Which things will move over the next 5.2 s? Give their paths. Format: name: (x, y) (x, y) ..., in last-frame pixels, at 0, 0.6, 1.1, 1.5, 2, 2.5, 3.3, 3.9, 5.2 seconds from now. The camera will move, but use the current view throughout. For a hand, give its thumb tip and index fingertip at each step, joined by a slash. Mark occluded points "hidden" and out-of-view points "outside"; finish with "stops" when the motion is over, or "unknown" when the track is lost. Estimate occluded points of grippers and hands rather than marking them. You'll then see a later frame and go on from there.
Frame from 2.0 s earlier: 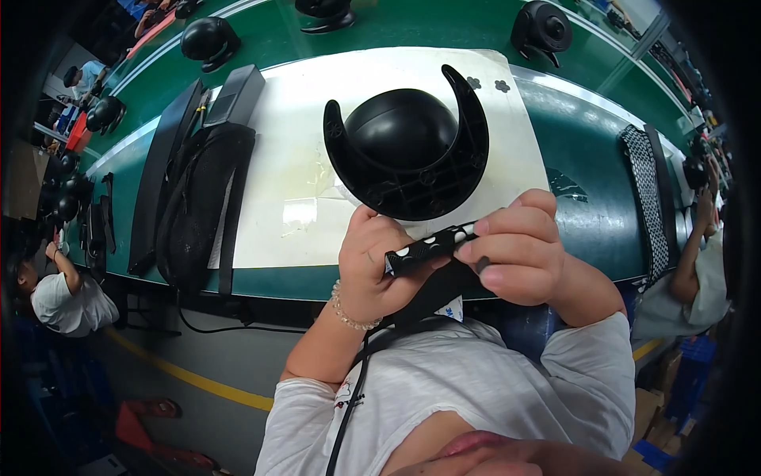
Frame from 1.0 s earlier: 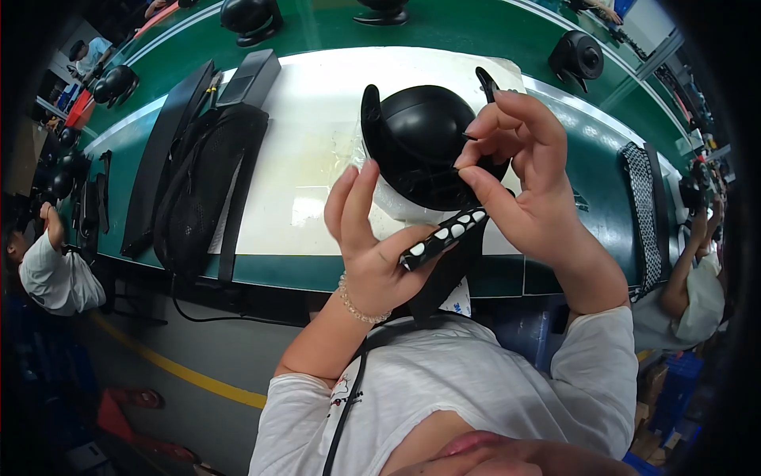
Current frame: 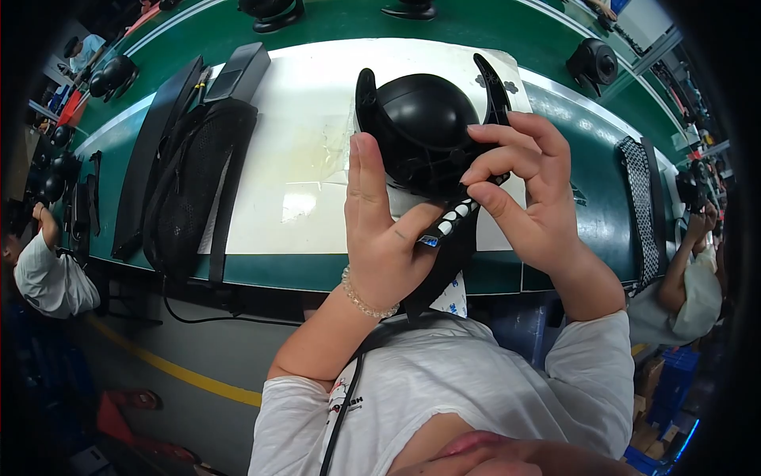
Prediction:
black sheet of adhesive pads: (457, 232) (457, 232) (454, 230) (460, 227) (461, 227) (446, 246) (415, 280) (425, 280) (426, 243)
left hand: (433, 214)/(437, 204) (427, 216)/(439, 205) (434, 213)/(436, 200) (439, 218)/(430, 210) (444, 218)/(432, 209) (438, 255)/(414, 243) (404, 277)/(423, 256) (400, 278)/(422, 250) (415, 230)/(416, 210)
right hand: (478, 188)/(509, 112) (487, 242)/(489, 181) (494, 226)/(497, 163) (512, 143)/(506, 137) (509, 154)/(503, 141) (508, 255)/(543, 174) (457, 280)/(452, 265) (448, 274)/(437, 221) (426, 185)/(388, 152)

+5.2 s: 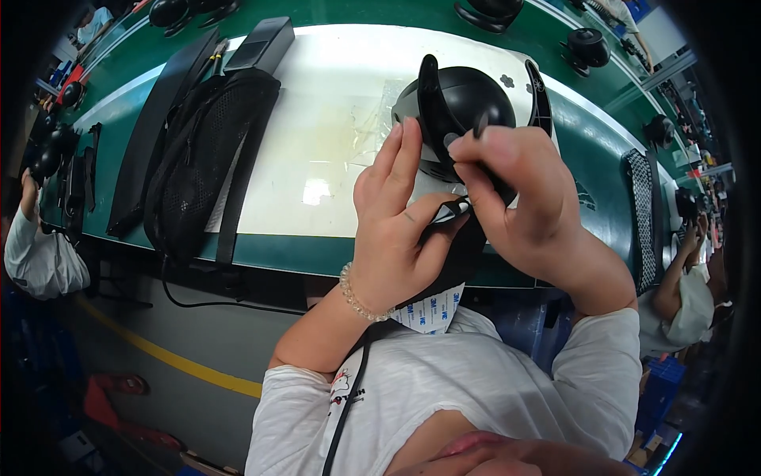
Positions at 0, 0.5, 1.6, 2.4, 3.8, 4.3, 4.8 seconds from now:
black sheet of adhesive pads: (458, 232) (462, 222) (462, 225) (456, 237) (443, 244) (448, 237) (454, 248)
black spherical device with crescent base: (458, 117) (449, 119) (474, 120) (486, 119) (540, 7) stops
black spherical device with crescent base: (490, 10) (490, 10) (490, 10) (490, 10) (589, 52) (592, 56) (464, 119)
left hand: (446, 219)/(450, 198) (450, 213)/(452, 197) (446, 215)/(447, 196) (435, 218)/(434, 202) (419, 242)/(406, 223) (422, 233)/(428, 206) (431, 235)/(438, 215)
right hand: (472, 173)/(469, 132) (468, 94)/outside (539, 100)/(539, 75) (541, 109)/(543, 95) (546, 51)/(559, 52) (612, 58)/(606, 62) (517, 99)/(499, 96)

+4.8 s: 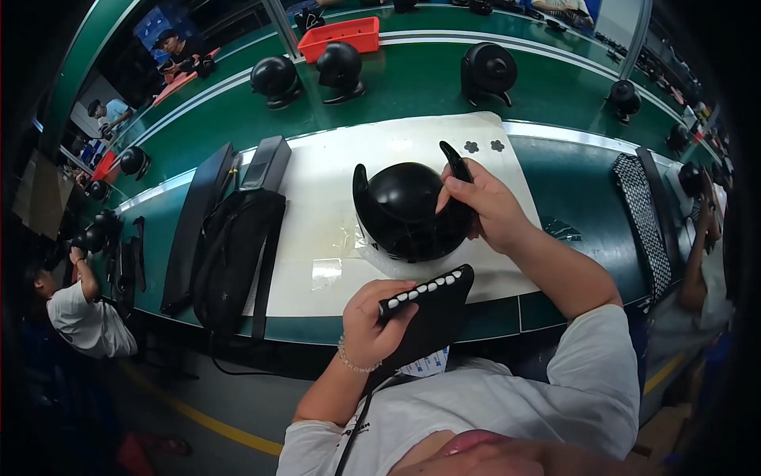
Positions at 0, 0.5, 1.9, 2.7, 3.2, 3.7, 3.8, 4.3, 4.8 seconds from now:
black sheet of adhesive pads: (428, 312) (426, 311) (423, 317) (421, 297) (425, 302) (432, 301) (431, 300) (436, 295) (438, 296)
left hand: (410, 304)/(408, 288) (413, 312)/(404, 295) (399, 320)/(408, 306) (410, 306)/(391, 296) (418, 307)/(405, 297) (424, 311)/(416, 300) (423, 310)/(413, 297) (424, 296)/(417, 284) (423, 293)/(422, 279)
right hand: (453, 177)/(444, 176) (451, 305)/(447, 276) (477, 296)/(464, 281) (460, 293)/(461, 286) (458, 286)/(455, 273) (457, 327)/(444, 340) (453, 337)/(450, 361) (453, 233)/(456, 189) (459, 278)/(429, 267)

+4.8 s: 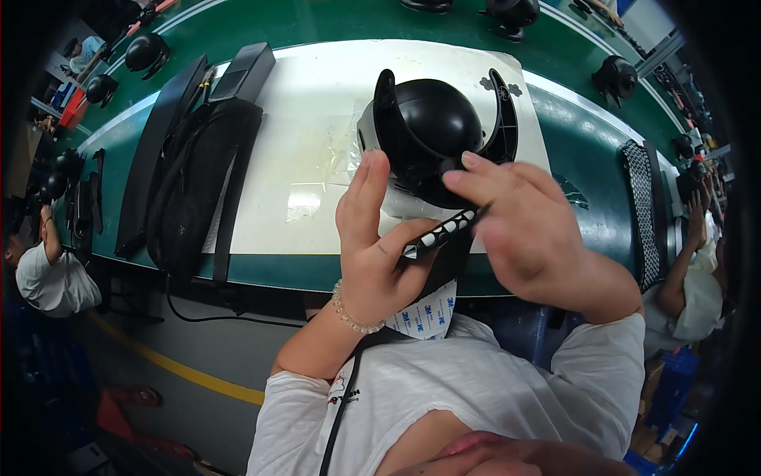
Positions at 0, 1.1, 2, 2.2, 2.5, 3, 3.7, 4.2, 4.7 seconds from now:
black sheet of adhesive pads: (446, 244) (452, 238) (450, 241) (445, 250) (435, 277) (445, 257) (426, 263) (439, 246) (442, 249)
black spherical device with crescent base: (433, 137) (437, 137) (435, 140) (428, 149) (428, 167) (435, 157) (435, 135) stops
black spherical device with crescent base: (426, 4) (426, 4) (426, 4) (426, 4) (426, 4) (581, 59) (592, 115) stops
left hand: (426, 237)/(431, 220) (427, 229)/(428, 218) (429, 235)/(422, 224) (422, 247)/(419, 234) (415, 281)/(417, 263) (421, 258)/(424, 239) (431, 256)/(416, 247) (428, 252)/(416, 243) (435, 255)/(416, 246)
right hand: (484, 226)/(460, 208) (507, 215)/(514, 185) (517, 189)/(515, 153) (522, 82)/(518, 65) (486, 30)/(488, 21) (548, 99)/(552, 91) (469, 255)/(467, 238) (482, 262)/(487, 260) (470, 284)/(481, 287)

